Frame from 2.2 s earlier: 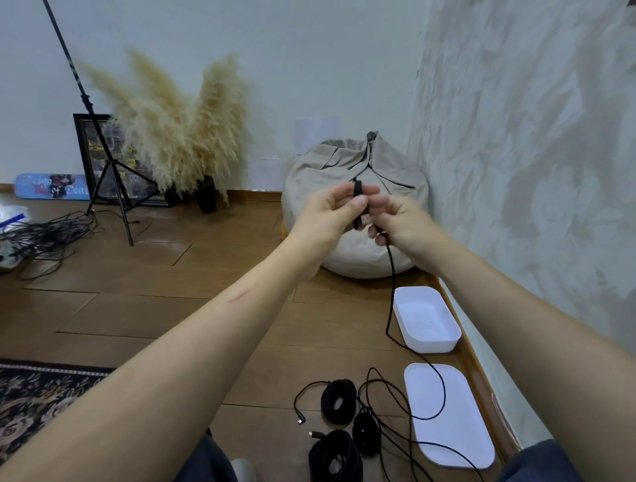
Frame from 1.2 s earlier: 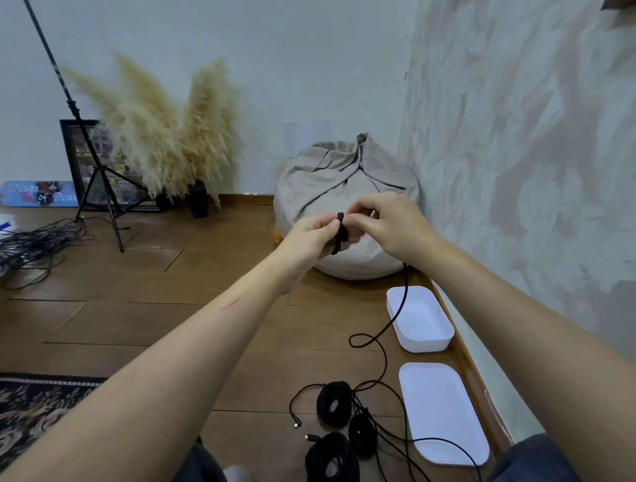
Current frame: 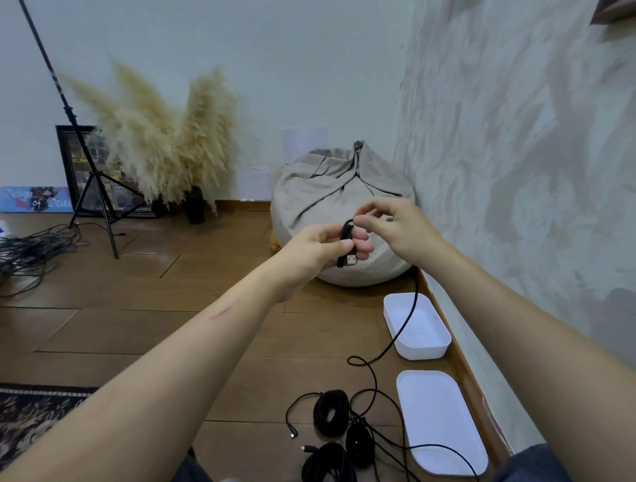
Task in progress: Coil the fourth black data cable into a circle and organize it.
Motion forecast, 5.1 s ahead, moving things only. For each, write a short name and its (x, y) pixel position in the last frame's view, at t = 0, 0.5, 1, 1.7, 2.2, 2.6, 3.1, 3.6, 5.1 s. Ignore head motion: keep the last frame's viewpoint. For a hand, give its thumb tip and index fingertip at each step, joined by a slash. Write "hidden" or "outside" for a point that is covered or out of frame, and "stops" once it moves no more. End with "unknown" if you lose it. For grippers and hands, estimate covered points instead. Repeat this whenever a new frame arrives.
black USB data cable: (346, 238) (310, 207) (335, 234) (346, 243) (349, 234) (346, 233) (311, 208) (336, 245) (326, 226)
left hand: (350, 243)/(363, 238) (316, 210)/(322, 201) (333, 231)/(350, 232) (346, 237)/(359, 242) (355, 237)/(370, 229) (351, 235)/(367, 231) (316, 216)/(323, 204) (335, 237)/(351, 244) (326, 227)/(338, 231)
right hand: (355, 216)/(353, 218) (322, 254)/(317, 265) (344, 232)/(344, 242) (354, 219)/(348, 221) (357, 213)/(346, 214) (355, 220)/(346, 221) (321, 255)/(324, 268) (348, 230)/(344, 239) (338, 239)/(334, 251)

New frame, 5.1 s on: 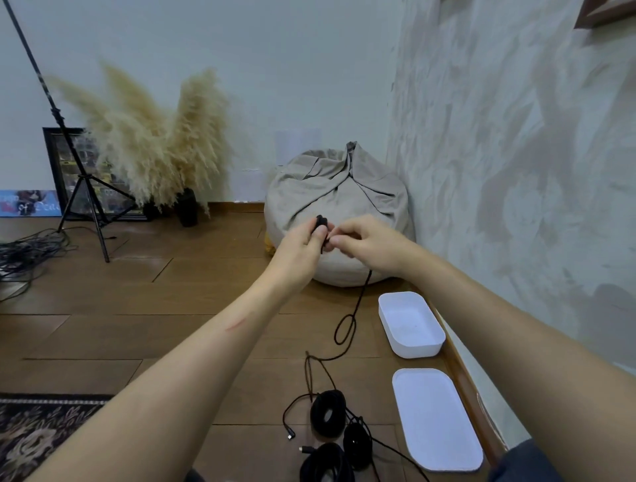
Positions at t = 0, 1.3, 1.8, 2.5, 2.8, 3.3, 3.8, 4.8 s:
black USB data cable: (321, 227) (339, 236) (337, 211) (333, 230) (333, 236) (329, 230) (331, 235) (292, 229)
left hand: (322, 227)/(334, 231) (339, 237)/(353, 242) (335, 212)/(352, 209) (335, 232)/(345, 246) (337, 238)/(345, 250) (330, 229)/(346, 235) (332, 235)/(345, 241) (289, 229)/(299, 242)
right hand: (333, 239)/(329, 251) (345, 217)/(340, 221) (340, 225)/(331, 234) (340, 231)/(343, 238) (338, 232)/(343, 239) (359, 219)/(339, 222) (354, 220)/(336, 224) (362, 245)/(359, 245)

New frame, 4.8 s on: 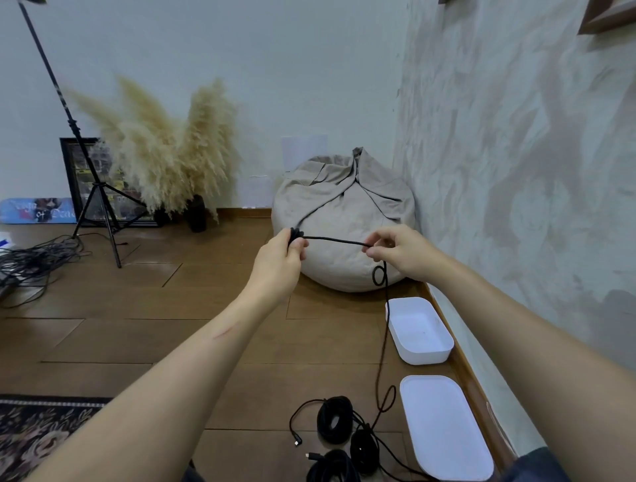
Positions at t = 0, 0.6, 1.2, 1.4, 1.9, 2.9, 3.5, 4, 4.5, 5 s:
black USB data cable: (297, 236) (275, 239) (253, 243) (290, 243) (329, 245) (290, 225) (334, 235) (328, 214) (332, 214) (295, 216)
left hand: (295, 236)/(304, 248) (273, 240)/(280, 252) (255, 243)/(264, 256) (290, 243)/(301, 256) (328, 244)/(340, 255) (294, 226)/(303, 221) (340, 239)/(355, 238) (326, 218)/(341, 224) (342, 216)/(352, 219) (303, 222)/(308, 215)
right hand: (367, 251)/(364, 251) (380, 258)/(375, 255) (393, 249)/(387, 245) (363, 246)/(362, 227) (343, 225)/(338, 230) (311, 263)/(308, 279) (334, 222)/(338, 230) (340, 199)/(337, 200) (342, 203)/(330, 202) (314, 259)/(321, 269)

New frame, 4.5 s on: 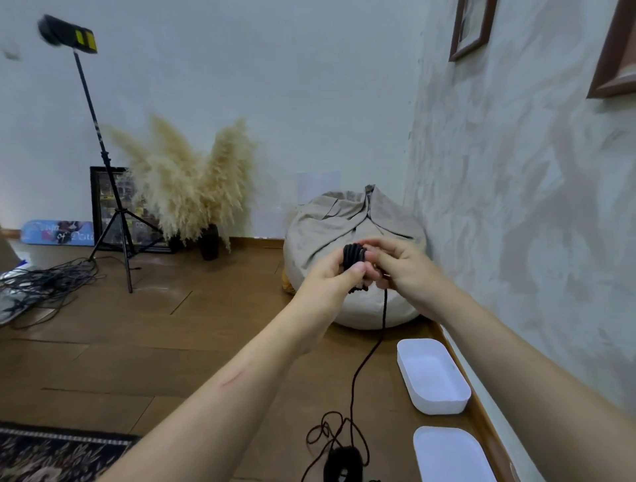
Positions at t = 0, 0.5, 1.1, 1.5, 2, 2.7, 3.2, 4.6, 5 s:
black USB data cable: (354, 258) (317, 258) (347, 273) (347, 269) (346, 268) (347, 270) (345, 274) (369, 269) (327, 261)
left hand: (365, 262)/(374, 265) (323, 264)/(329, 256) (352, 275)/(361, 281) (349, 269)/(364, 277) (350, 269)/(361, 273) (352, 271)/(363, 282) (350, 276)/(359, 288) (374, 275)/(384, 287) (333, 264)/(339, 265)
right hand: (363, 247)/(351, 246) (334, 302)/(341, 313) (352, 258)/(358, 281) (360, 258)/(355, 265) (361, 254)/(359, 257) (359, 256)/(359, 262) (356, 261)/(357, 266) (369, 275)/(368, 284) (335, 309)/(331, 323)

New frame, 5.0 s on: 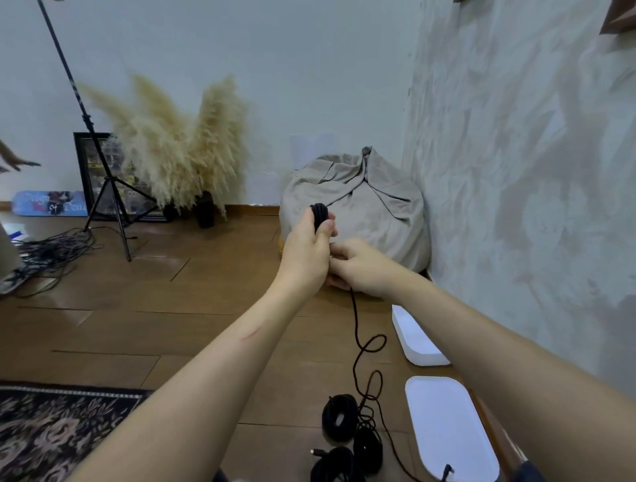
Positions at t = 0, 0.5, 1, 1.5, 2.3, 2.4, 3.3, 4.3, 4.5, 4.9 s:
black USB data cable: (319, 216) (340, 223) (326, 223) (301, 234) (274, 238) (270, 244) (328, 238) (332, 205) (324, 213) (342, 233)
left hand: (325, 219)/(332, 220) (343, 220)/(354, 241) (328, 222)/(339, 234) (300, 233)/(309, 249) (273, 238)/(280, 252) (271, 243)/(276, 257) (327, 236)/(339, 249) (339, 207)/(347, 200) (333, 219)/(332, 225) (346, 234)/(357, 242)
right hand: (328, 264)/(323, 277) (351, 225)/(348, 237) (356, 221)/(357, 229) (375, 243)/(371, 247) (382, 255)/(382, 254) (383, 253)/(379, 253) (359, 223)/(352, 225) (339, 242)/(333, 252) (333, 254)/(338, 268) (358, 223)/(352, 239)

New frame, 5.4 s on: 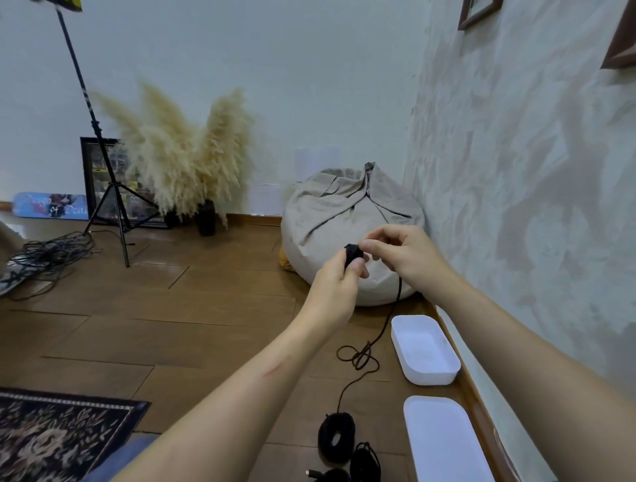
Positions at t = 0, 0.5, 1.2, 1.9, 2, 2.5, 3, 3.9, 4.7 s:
black USB data cable: (353, 255) (354, 255) (362, 236) (322, 232) (320, 241) (353, 253) (352, 253) (362, 229) (340, 259)
left hand: (357, 255)/(369, 262) (358, 255)/(369, 265) (363, 238)/(378, 242) (327, 237)/(331, 244) (324, 243)/(331, 251) (357, 253)/(368, 257) (356, 254)/(370, 259) (368, 237)/(379, 238) (345, 261)/(356, 266)
right hand: (362, 242)/(360, 246) (367, 241)/(360, 243) (374, 223)/(364, 224) (340, 268)/(335, 279) (345, 265)/(337, 275) (363, 235)/(362, 243) (369, 235)/(361, 242) (369, 239)/(358, 235) (350, 266)/(349, 272)

